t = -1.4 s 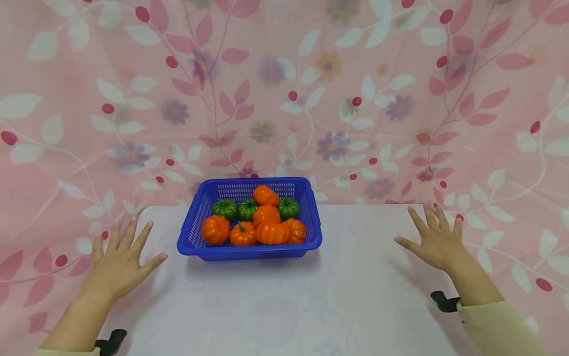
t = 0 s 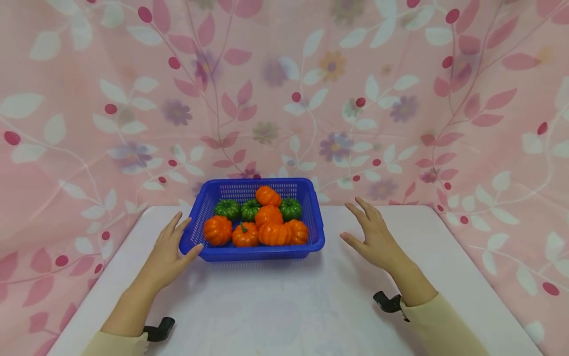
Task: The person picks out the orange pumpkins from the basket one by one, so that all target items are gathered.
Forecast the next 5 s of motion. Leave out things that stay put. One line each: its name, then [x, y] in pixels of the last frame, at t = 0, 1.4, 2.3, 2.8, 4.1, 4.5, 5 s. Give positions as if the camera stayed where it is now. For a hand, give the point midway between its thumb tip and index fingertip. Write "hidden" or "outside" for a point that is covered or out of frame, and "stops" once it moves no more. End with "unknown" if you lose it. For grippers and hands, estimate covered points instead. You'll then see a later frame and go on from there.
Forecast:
orange pumpkin: [274, 234] [273, 233] [276, 231] [287, 229] [329, 204] [344, 206] [345, 213]
right hand: [342, 220] [267, 229] [269, 233] [280, 230] [332, 205] [349, 206] [348, 210]

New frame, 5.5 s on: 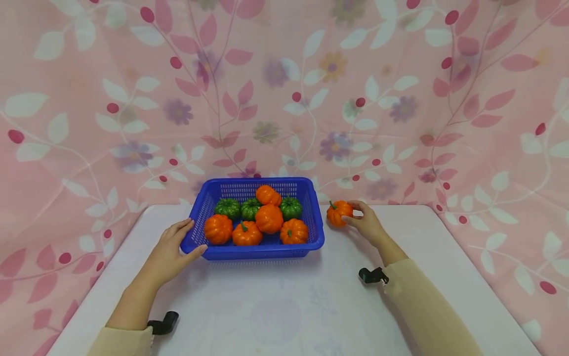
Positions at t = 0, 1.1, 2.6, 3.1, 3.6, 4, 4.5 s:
right hand: [344, 210] [348, 215] [339, 205] [307, 210] [286, 215] [271, 213] [263, 212]

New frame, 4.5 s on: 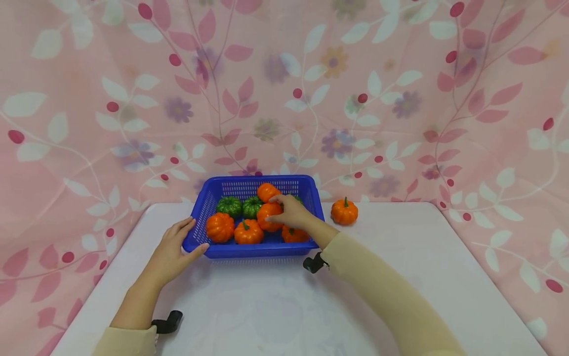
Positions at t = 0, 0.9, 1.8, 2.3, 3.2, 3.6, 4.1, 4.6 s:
orange pumpkin: [270, 217] [277, 205] [344, 199] [371, 208] [374, 215] [375, 217] [376, 219] [372, 214]
right hand: [265, 210] [273, 199] [345, 191] [374, 204] [379, 216] [379, 217] [377, 215] [373, 209]

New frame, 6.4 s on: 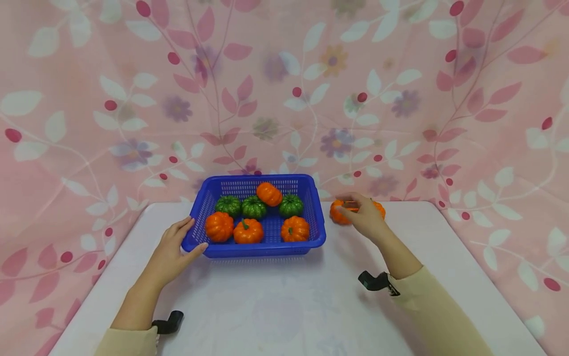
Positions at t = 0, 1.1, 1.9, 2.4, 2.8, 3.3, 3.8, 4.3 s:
orange pumpkin: [295, 229] [295, 230] [294, 232] [292, 231] [300, 218] [340, 196] [389, 191] [405, 205]
right hand: [335, 203] [287, 221] [288, 229] [286, 229] [298, 210] [345, 191] [398, 187] [416, 200]

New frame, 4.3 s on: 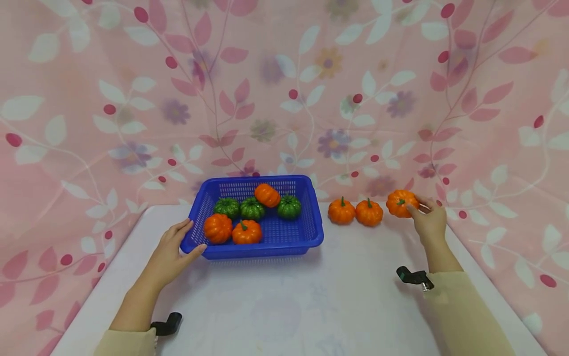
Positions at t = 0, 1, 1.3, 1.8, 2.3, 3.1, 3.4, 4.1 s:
right hand: [412, 200] [406, 208] [406, 208] [409, 207] [404, 200] [340, 199] [317, 199] [269, 189]

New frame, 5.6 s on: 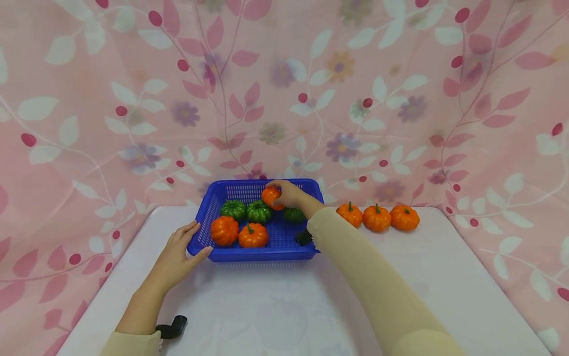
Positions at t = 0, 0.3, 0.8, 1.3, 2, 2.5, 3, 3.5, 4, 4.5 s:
orange pumpkin: [273, 198] [275, 195] [279, 190] [305, 196] [351, 213] [357, 237] [356, 243] [362, 245] [357, 243] [355, 241]
right hand: [267, 195] [270, 191] [275, 184] [306, 188] [355, 210] [363, 232] [361, 237] [370, 240] [367, 242] [365, 241]

